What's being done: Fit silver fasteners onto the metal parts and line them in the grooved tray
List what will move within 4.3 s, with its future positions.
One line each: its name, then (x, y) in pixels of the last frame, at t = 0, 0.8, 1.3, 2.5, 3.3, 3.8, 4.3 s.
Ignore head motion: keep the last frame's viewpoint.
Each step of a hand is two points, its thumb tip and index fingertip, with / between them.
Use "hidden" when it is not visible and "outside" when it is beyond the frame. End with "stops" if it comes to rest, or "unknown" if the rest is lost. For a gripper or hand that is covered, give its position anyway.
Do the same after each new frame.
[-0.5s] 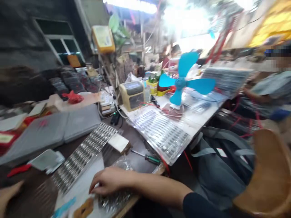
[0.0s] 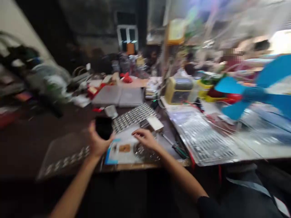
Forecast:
right hand: (132, 137)/(129, 137) (126, 156)/(125, 145) (129, 152)/(127, 145) (128, 155)/(127, 146) (128, 158)/(127, 146) stops

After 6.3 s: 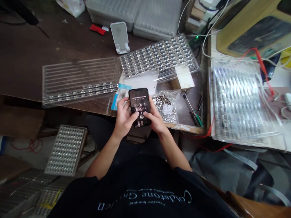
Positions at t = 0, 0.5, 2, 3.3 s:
black smartphone: (140, 108) (138, 108) (141, 107) (73, 82)
left hand: (139, 112)/(130, 98) (139, 105)/(129, 99) (141, 117)/(131, 95) (58, 85)/(59, 68)

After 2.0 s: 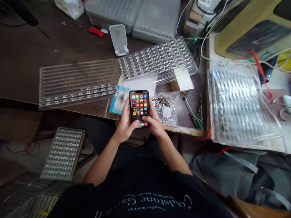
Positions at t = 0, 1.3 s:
black smartphone: (140, 109) (70, 85)
left hand: (139, 120)/(129, 97) (53, 88)/(55, 70)
right hand: (142, 116)/(145, 95) (143, 112)/(140, 99)

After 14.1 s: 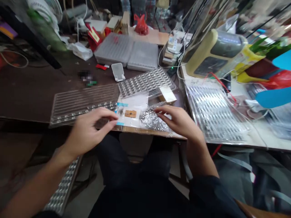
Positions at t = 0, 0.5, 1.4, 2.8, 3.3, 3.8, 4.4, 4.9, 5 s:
small shiny metal part: hidden hidden (130, 100) (128, 115) (122, 112) (121, 111) (129, 112) (127, 111) (127, 110)
left hand: (115, 119)/(119, 117) (143, 108)/(146, 108) (133, 97)/(133, 96) (131, 114)/(132, 113) (125, 109)/(126, 107) (125, 110)/(125, 108) (133, 110)/(133, 110) (130, 110)/(130, 109) (130, 110)/(130, 109)
right hand: (160, 114)/(155, 113) (153, 116)/(151, 116) (143, 113)/(138, 114) (153, 115)/(153, 117) (138, 109)/(137, 113) (133, 113)/(130, 114) (144, 101)/(140, 98) (141, 112)/(141, 114) (142, 113)/(142, 114)

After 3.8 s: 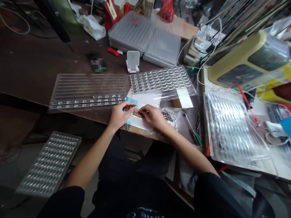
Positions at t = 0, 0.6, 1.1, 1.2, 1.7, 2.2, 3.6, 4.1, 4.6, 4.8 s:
small shiny metal part: (130, 108) (139, 111) (137, 109) (136, 108) (134, 107) (133, 108) (140, 113) (141, 112) (123, 99) (120, 94)
tiny silver fastener: hidden hidden hidden (150, 115) (143, 110) hidden hidden hidden hidden hidden
left hand: (134, 108)/(135, 106) (144, 110)/(143, 109) (140, 109)/(140, 108) (140, 109)/(140, 108) (138, 107)/(137, 106) (136, 107)/(137, 106) (145, 112)/(144, 111) (145, 112)/(144, 112) (129, 98)/(130, 97) (123, 93)/(124, 93)
right hand: (142, 112)/(139, 113) (160, 102)/(155, 97) (151, 113)/(150, 114) (152, 113)/(151, 115) (146, 110)/(143, 111) (142, 114)/(136, 115) (153, 108)/(148, 108) stops

